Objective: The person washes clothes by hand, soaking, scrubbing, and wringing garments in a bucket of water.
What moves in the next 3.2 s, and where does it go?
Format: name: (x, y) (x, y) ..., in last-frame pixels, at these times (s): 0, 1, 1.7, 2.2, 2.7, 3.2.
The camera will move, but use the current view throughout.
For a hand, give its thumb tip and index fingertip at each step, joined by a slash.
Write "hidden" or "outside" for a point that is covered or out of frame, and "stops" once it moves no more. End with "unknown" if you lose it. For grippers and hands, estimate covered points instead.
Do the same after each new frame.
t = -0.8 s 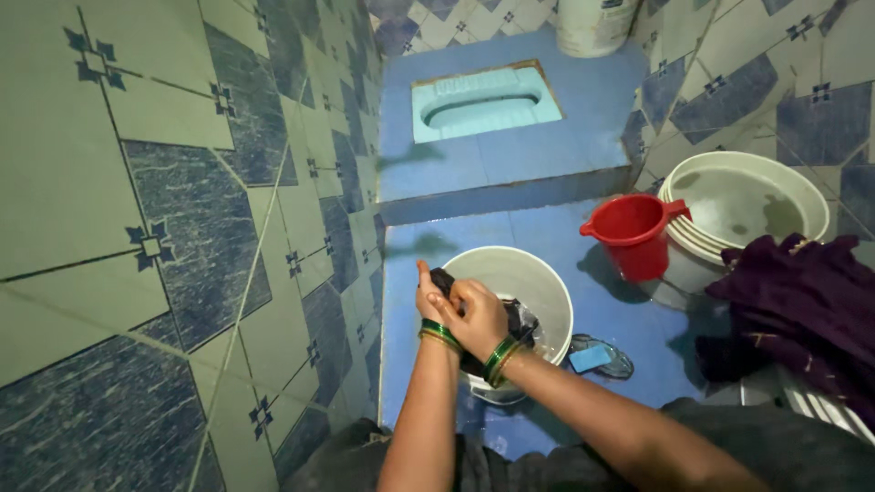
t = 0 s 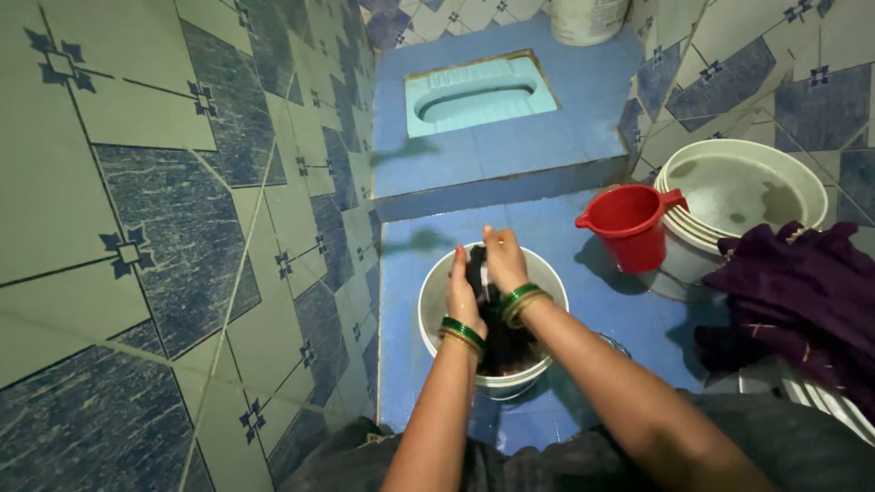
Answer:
wet black garment: (492, 312) (488, 316) (475, 311) (486, 282) (472, 292) (473, 295)
left hand: (469, 255)/(485, 257) (450, 259)/(462, 255) (444, 241)/(442, 246) (431, 264)/(469, 276) (441, 267)/(467, 262) (439, 268)/(462, 267)
right hand: (489, 230)/(491, 245) (475, 236)/(478, 252) (462, 284)/(463, 246) (466, 243)/(471, 213) (454, 256)/(485, 231) (453, 266)/(469, 259)

